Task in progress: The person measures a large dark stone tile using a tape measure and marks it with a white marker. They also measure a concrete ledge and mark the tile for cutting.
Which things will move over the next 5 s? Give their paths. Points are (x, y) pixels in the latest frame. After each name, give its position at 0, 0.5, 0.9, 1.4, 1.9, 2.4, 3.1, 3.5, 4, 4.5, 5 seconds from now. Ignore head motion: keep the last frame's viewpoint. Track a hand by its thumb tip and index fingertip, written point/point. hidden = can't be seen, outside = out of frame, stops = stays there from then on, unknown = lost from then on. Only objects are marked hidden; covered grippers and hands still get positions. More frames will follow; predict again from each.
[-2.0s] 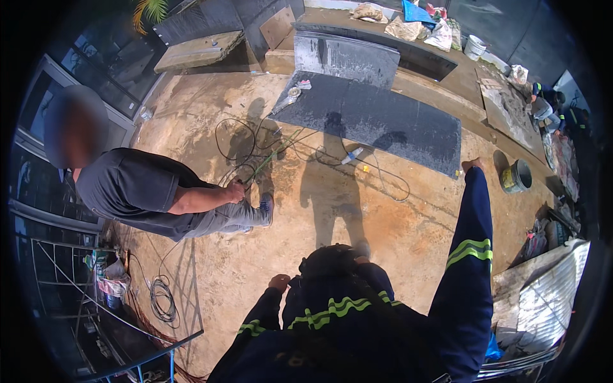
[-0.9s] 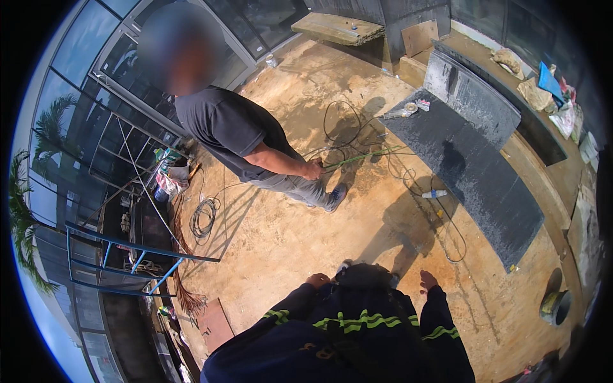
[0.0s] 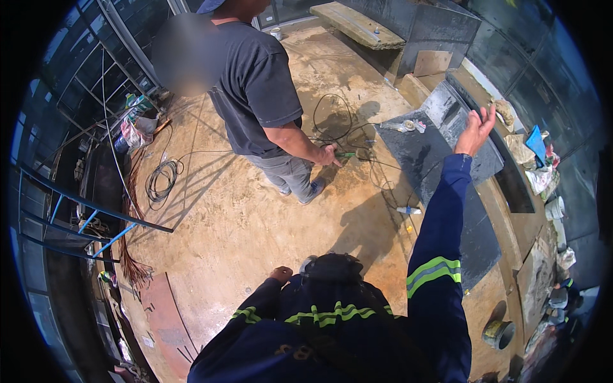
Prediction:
black tape measure with green blade: (333, 155) (372, 185) (366, 218) (416, 267) (445, 278) (479, 262) (489, 250) (494, 281) (487, 298) (483, 296) (500, 253)
left hand: (292, 271)/(291, 272) (287, 280)/(285, 282) (292, 252)/(293, 252) (401, 257)/(401, 253) (439, 276)/(441, 264) (482, 257)/(479, 248) (456, 202)/(454, 190) (428, 141)/(420, 132) (428, 183)/(416, 180) (406, 288)/(396, 288) (400, 268)/(398, 270)
right hand: (471, 125)/(484, 120) (368, 175)/(372, 172) (370, 216)/(371, 205) (432, 277)/(428, 252) (454, 282)/(453, 270) (476, 264)/(475, 254) (489, 262)/(483, 242) (489, 293)/(485, 278) (484, 303)/(479, 296) (479, 302)/(475, 295) (494, 249)/(491, 248)

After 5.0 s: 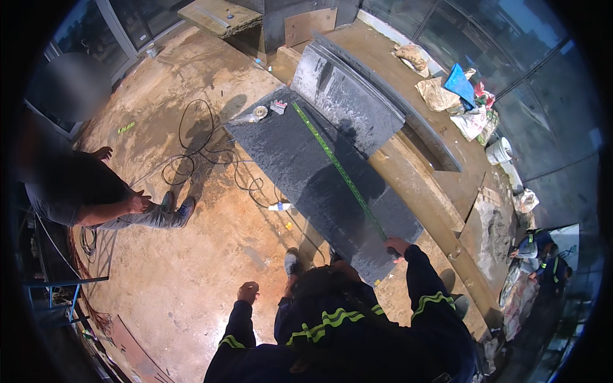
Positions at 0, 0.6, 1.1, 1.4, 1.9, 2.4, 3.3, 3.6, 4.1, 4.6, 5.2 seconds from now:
black tape measure with green blade: (392, 250) (344, 157) (383, 198) (429, 264) (436, 275) (439, 265) (424, 252) (426, 252) (433, 260) (408, 252) (390, 280)
left hand: (257, 286)/(258, 286) (295, 336)/(291, 331) (298, 317)/(292, 316) (302, 316)/(297, 314) (311, 328)/(306, 325) (332, 339)/(326, 335) (395, 349)/(381, 348) (398, 348)/(385, 347) (398, 346)/(386, 343) (368, 344)/(359, 338) (345, 353)/(341, 352)
right hand: (382, 245)/(383, 241) (337, 149)/(339, 152) (376, 199)/(381, 197) (423, 269)/(425, 260) (430, 281)/(434, 271) (434, 270)/(437, 260) (423, 256)/(422, 247) (424, 257)/(424, 248) (430, 263)/(427, 253) (405, 246)/(401, 247) (388, 273)/(383, 268)

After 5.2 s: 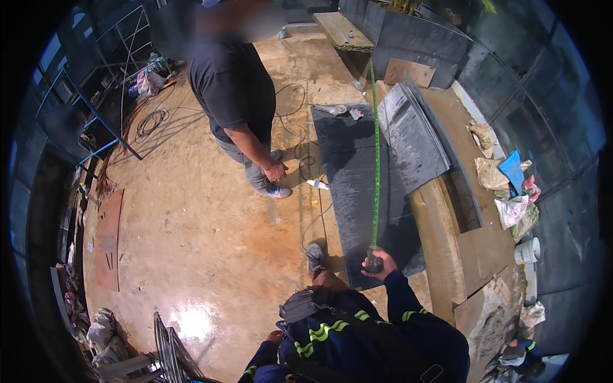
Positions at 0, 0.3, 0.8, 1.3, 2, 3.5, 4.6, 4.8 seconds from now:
black tape measure with green blade: (374, 262) (367, 244) (364, 198) (353, 142) (337, 81) (337, 68) (363, 80) (364, 80)
left hand: (285, 331)/(282, 330) (266, 284)/(264, 285) (272, 218)/(269, 219) (256, 162)/(254, 168) (260, 103)/(259, 107) (317, 52)/(316, 57) (338, 81)/(339, 85) (338, 81)/(342, 85)
right hand: (375, 251)/(372, 248) (366, 233)/(365, 229) (361, 187)/(360, 185) (350, 135)/(351, 137) (336, 75)/(337, 78) (332, 64)/(334, 69) (360, 77)/(361, 80) (361, 77)/(362, 80)

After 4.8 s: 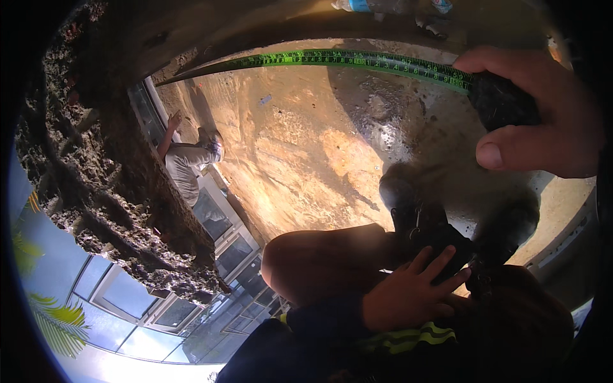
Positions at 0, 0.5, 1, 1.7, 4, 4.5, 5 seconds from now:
black tape measure with green blade: (502, 101) (448, 54) (252, 65) (299, 30) hidden hidden hidden
left hand: (445, 313)/(466, 270) (442, 309)/(457, 263) (437, 310)/(451, 263) (437, 307)/(450, 263) (437, 369)/(463, 351) (439, 361)/(467, 340) (443, 355)/(473, 340)
right hand: (485, 140)/(470, 78) (438, 93)/(422, 73) (265, 75)/(281, 76) (320, 48)/(341, 44) outside unknown

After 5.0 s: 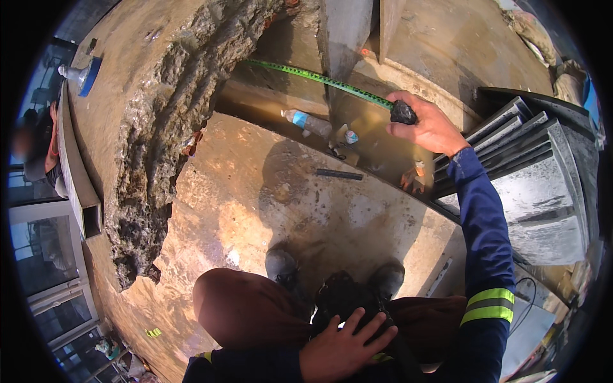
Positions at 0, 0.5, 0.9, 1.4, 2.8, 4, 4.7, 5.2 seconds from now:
black tape measure with green blade: (403, 113) (409, 109) (421, 97) (423, 91) (423, 91) (422, 92) (425, 91) (422, 98)
left hand: (377, 360)/(397, 327) (374, 362)/(393, 329) (373, 359)/(391, 324) (373, 358)/(390, 323) (374, 356)/(389, 319) (375, 355)/(388, 319) (373, 355)/(388, 319) (360, 353)/(374, 315)
right hand: (393, 130)/(393, 102) (399, 127)/(400, 97) (409, 112)/(410, 78) (412, 108)/(411, 74) (413, 107)/(412, 74) (411, 107)/(412, 72) (413, 107)/(412, 71) (417, 122)/(421, 98)

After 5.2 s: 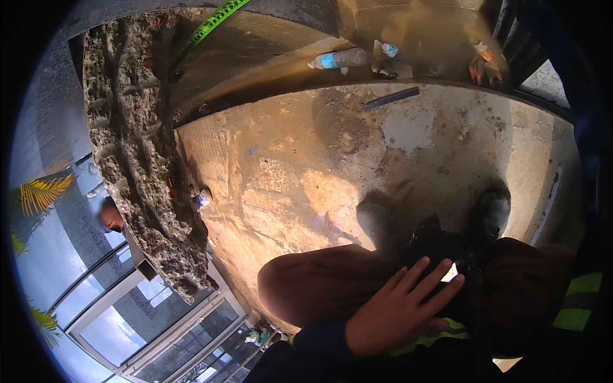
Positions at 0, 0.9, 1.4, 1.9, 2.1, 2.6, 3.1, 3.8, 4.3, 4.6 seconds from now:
left hand: (442, 326)/(460, 277) (444, 270)/(447, 228) (426, 277)/(426, 234) (338, 57)/(340, 49) (285, 11)/(290, 5) outside outside outside outside outside

